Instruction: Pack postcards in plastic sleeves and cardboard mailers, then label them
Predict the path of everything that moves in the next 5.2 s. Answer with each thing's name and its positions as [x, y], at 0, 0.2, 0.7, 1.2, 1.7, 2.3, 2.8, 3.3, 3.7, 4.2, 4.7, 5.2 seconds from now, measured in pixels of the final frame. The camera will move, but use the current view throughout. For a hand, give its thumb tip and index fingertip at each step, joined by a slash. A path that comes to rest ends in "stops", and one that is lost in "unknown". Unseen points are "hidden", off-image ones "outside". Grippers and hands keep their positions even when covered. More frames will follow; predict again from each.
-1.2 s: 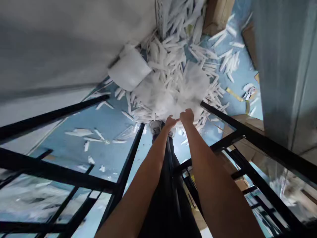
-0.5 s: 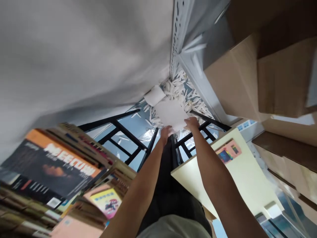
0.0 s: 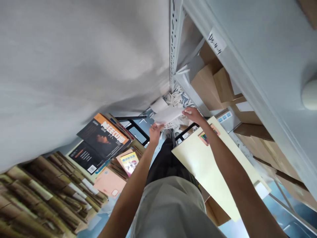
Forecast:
translucent white wrapping sheet: [169, 114] [169, 125] [209, 149] [237, 182] [223, 177] [212, 167] [214, 168] [209, 165] [215, 169] [215, 169] [215, 169] [220, 174]
pink postcard pack: [209, 134] [209, 134] [209, 134] [209, 134] [209, 134] [209, 134] [209, 134] [211, 133] [223, 139] [232, 189] [225, 178] [223, 176]
left hand: [164, 124]/[161, 125] [164, 141]/[161, 137] [212, 187]/[202, 168] unknown
right hand: [181, 112]/[183, 113] [195, 120]/[197, 120] [254, 169]/[246, 158] [294, 210]/[284, 198] [276, 213]/[270, 205] [224, 184]/[230, 178] [207, 150]/[203, 152] [205, 142]/[201, 148] [207, 142]/[203, 148] [236, 196]/[229, 191] [227, 182]/[225, 182] [234, 189]/[230, 190]

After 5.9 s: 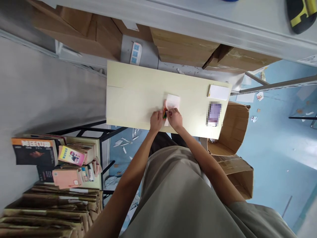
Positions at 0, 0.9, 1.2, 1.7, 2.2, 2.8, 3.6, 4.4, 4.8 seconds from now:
translucent white wrapping sheet: [146, 108] [144, 107] [142, 108] [142, 105] [135, 107] stops
pink postcard pack: hidden [169, 110] [168, 108] [165, 109] [155, 110] stops
yellow and black utility knife: [302, 13] [302, 13] [302, 13] [302, 13] [302, 13] [302, 13] outside [166, 114] [151, 105]
right hand: [167, 111]/[167, 114] [175, 103]/[179, 104] [175, 103]/[178, 102] [169, 101]/[165, 101] [159, 98]/[158, 98] [198, 92]/[194, 91] outside [166, 118]/[168, 112] [149, 109]/[153, 101]

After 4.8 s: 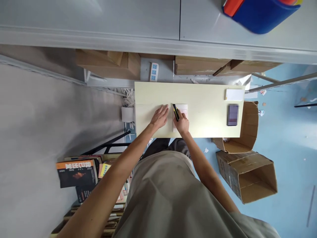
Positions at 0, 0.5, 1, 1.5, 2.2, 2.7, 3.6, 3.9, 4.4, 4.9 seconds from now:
translucent white wrapping sheet: [161, 119] [161, 119] [161, 119] [161, 119] [161, 119] [161, 119] [178, 117] [178, 113] [181, 110] [184, 109]
pink postcard pack: [182, 116] [182, 116] [182, 116] [182, 116] [182, 116] [182, 116] [179, 117] [179, 115] [184, 109] [184, 109]
yellow and black utility knife: [176, 113] [172, 111] [172, 125] [182, 138] [310, 48] [310, 14] outside stops
left hand: [166, 119]/[170, 109] [165, 118]/[171, 108] [165, 117]/[170, 109] [165, 119]/[170, 109] [284, 78]/[287, 80] [235, 84]/[240, 83] [175, 124]/[175, 118] [173, 115]/[167, 109] [178, 116]/[175, 117] [190, 124]/[189, 110]
right hand: [176, 117]/[178, 110] [173, 117]/[173, 108] [175, 131]/[173, 123] [185, 142]/[182, 137] [290, 63]/[306, 47] [302, 33]/[306, 16] [184, 118]/[184, 117] [183, 115]/[183, 112] [194, 113]/[192, 105] [186, 111]/[188, 118]

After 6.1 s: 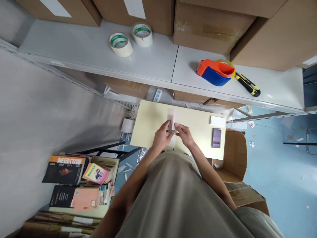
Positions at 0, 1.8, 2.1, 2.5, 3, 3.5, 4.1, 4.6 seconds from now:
translucent white wrapping sheet: [171, 128] [149, 116] stops
pink postcard pack: [171, 126] [149, 116] stops
small cardboard mailer box: hidden hidden outside outside outside outside outside [138, 196]
left hand: [173, 130]/[172, 120] [131, 139]/[137, 140] unknown
right hand: [176, 124]/[170, 127] [143, 137]/[147, 136] [131, 158]/[136, 153] [110, 209]/[117, 198] outside outside outside [161, 206]/[165, 193]

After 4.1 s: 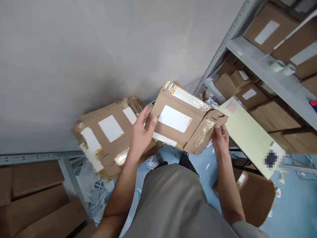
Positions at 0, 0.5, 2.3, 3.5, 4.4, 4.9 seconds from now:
small cardboard mailer box: [186, 120] [230, 130] [250, 127] [247, 127] stops
left hand: [156, 118]/[148, 105] [226, 116]/[220, 114] [260, 110]/[250, 113] [259, 113]/[255, 113] stops
right hand: [216, 125]/[215, 119] [263, 137]/[257, 138] unknown

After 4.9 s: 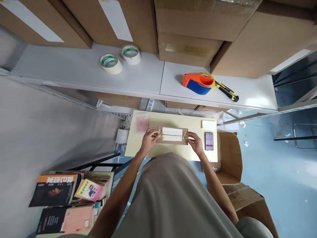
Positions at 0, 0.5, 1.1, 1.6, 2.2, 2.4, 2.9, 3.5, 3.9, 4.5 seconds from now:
small cardboard mailer box: [173, 136] [172, 138] [172, 138] [172, 138] [172, 138] [172, 138] [175, 137] [182, 136] [182, 140] [186, 140]
orange and blue tape dispenser: [198, 83] [197, 84] [188, 103] [174, 133] [170, 144] [171, 144] [181, 145] [170, 146] [169, 148] [180, 149]
left hand: [160, 134]/[160, 132] [183, 103]/[184, 98] [180, 123]/[179, 119] [163, 147]/[164, 144] [149, 141]/[153, 142] [149, 142]/[152, 142] [142, 141]/[146, 143] [157, 137]/[158, 140] [159, 152]/[157, 136] [162, 145]/[162, 141]
right hand: [186, 138]/[185, 135] [197, 100]/[201, 90] [185, 112]/[190, 109] [166, 143]/[172, 138] [162, 155]/[167, 147] [162, 152]/[169, 146] [164, 152]/[176, 149] [153, 149]/[167, 148] [152, 152]/[166, 150] [167, 151]/[177, 151]

